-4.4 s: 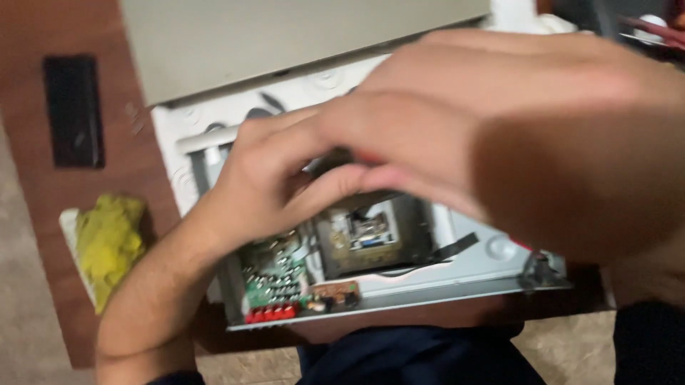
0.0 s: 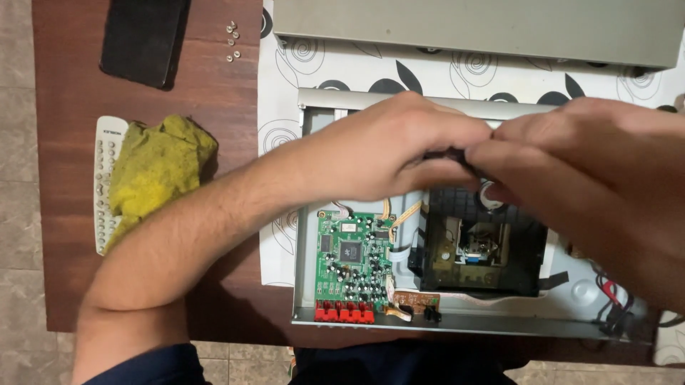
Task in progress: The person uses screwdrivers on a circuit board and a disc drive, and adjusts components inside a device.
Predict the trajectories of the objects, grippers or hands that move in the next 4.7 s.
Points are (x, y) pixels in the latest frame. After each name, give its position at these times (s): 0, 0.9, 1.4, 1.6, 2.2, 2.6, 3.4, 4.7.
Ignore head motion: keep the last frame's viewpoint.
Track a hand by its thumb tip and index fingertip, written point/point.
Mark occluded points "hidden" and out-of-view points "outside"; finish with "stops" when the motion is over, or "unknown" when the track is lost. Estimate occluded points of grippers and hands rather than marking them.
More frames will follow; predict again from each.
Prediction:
black and red screwdriver: (462, 157) (528, 128) (601, 154) (607, 166) (644, 180) (659, 192) (627, 231) (599, 263)
left hand: (484, 188)/(503, 166) (476, 194)/(493, 141) (507, 216)/(534, 200) (519, 238)/(548, 215) (522, 240)/(561, 222) (516, 230)/(568, 219) (579, 308)/(626, 297) outside

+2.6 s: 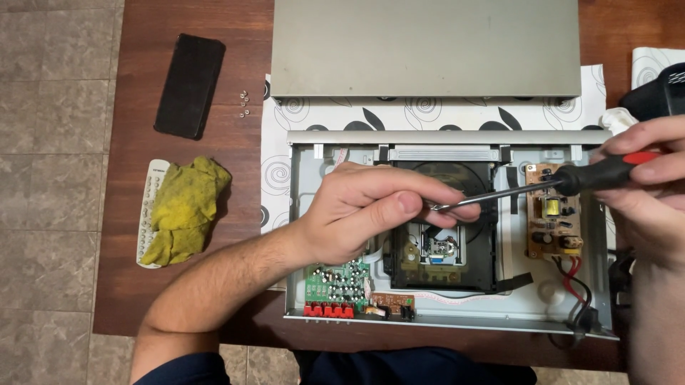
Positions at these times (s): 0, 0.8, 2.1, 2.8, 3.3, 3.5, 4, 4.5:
black and red screwdriver: (559, 183) (536, 214) (558, 257) outside outside outside outside outside
yellow and red insulated screwdriver: hidden hidden outside outside outside outside outside (646, 185)
left hand: (416, 201)/(456, 194) (475, 260)/(496, 243) (600, 354)/(607, 334) outside outside outside (670, 126)/outside (608, 189)/(657, 171)
right hand: (597, 187)/(641, 180) (532, 223)/(552, 224) (543, 250)/(543, 231) outside outside outside outside outside

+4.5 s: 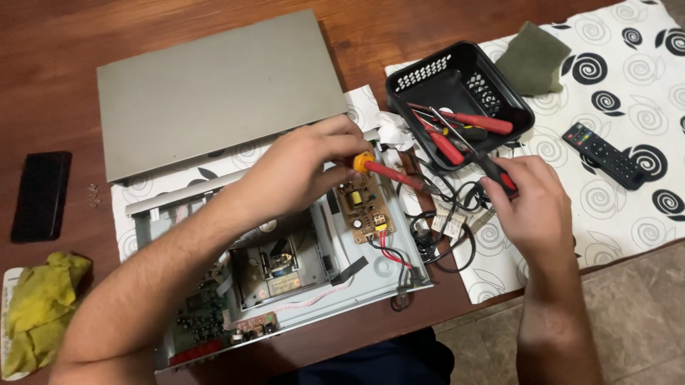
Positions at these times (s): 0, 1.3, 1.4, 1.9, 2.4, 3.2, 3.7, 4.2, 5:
black and red screwdriver: (478, 156) (461, 154) (458, 154) (365, 139) stops
yellow and red insulated screwdriver: (369, 165) (339, 214) (335, 212) (283, 195) (262, 158) (286, 167) (286, 167) (288, 165) (311, 154)
left hand: (352, 175)/(373, 153) (323, 229)/(342, 195) (321, 230)/(335, 192) (292, 206)/(281, 181) (281, 171)/(249, 131) (280, 192)/(268, 153) (274, 185)/(271, 152) (276, 184)/(270, 151) (299, 196)/(312, 179)
right hand: (486, 180)/(492, 163) (471, 172)/(483, 149) (468, 167)/(485, 145) (302, 211)/(284, 169) (293, 181)/(268, 132) (302, 194)/(271, 132) (296, 199)/(267, 133) (296, 197)/(267, 133) (297, 178)/(281, 122)

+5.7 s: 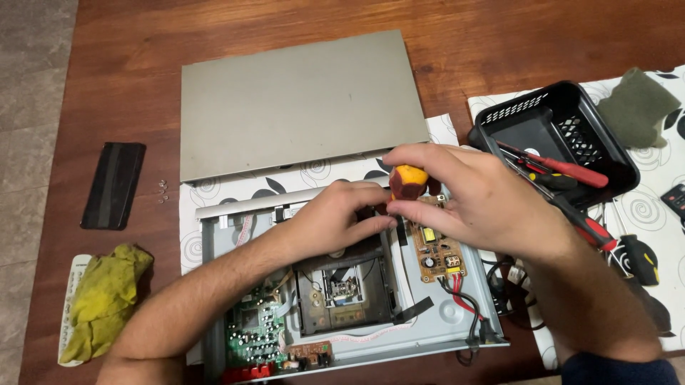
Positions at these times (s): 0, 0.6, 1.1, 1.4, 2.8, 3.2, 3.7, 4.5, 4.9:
yellow and red insulated screwdriver: (405, 187) (402, 191) (411, 166) (408, 174) hidden hidden (366, 234) (368, 215) (374, 197)
left hand: (396, 225)/(399, 211) (393, 223)/(398, 212) (395, 199)/(402, 186) (393, 211)/(401, 199) (380, 233)/(379, 227) (366, 240)/(352, 237) (355, 235)/(365, 230) (389, 235)/(367, 211) (384, 225)/(383, 198)
right hand: (393, 213)/(391, 162) (393, 215)/(391, 166) (409, 177)/(408, 135) (403, 185)/(402, 145) (400, 226)/(389, 217) (363, 228)/(387, 224) (372, 223)/(394, 210) (395, 218)/(352, 194) (383, 212)/(369, 186)

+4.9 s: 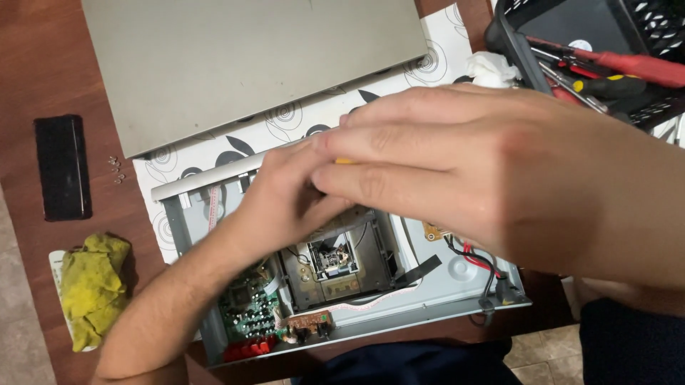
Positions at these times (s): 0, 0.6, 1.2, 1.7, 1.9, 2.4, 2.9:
yellow and red insulated screwdriver: (344, 163) (362, 189) (363, 152) (390, 166) (409, 159) (378, 166) (378, 167)
left hand: (369, 189)/(363, 155) (382, 207)/(363, 173) (374, 185)/(370, 153) (362, 167)/(378, 164) (382, 174)/(375, 177) (378, 190)/(386, 174) (375, 191)/(378, 180)
right hand: (350, 194)/(322, 162) (379, 200)/(351, 165) (392, 177)/(348, 186) (414, 183)/(360, 156) (414, 183)/(362, 152) (403, 178)/(364, 152) (380, 190)/(356, 156)

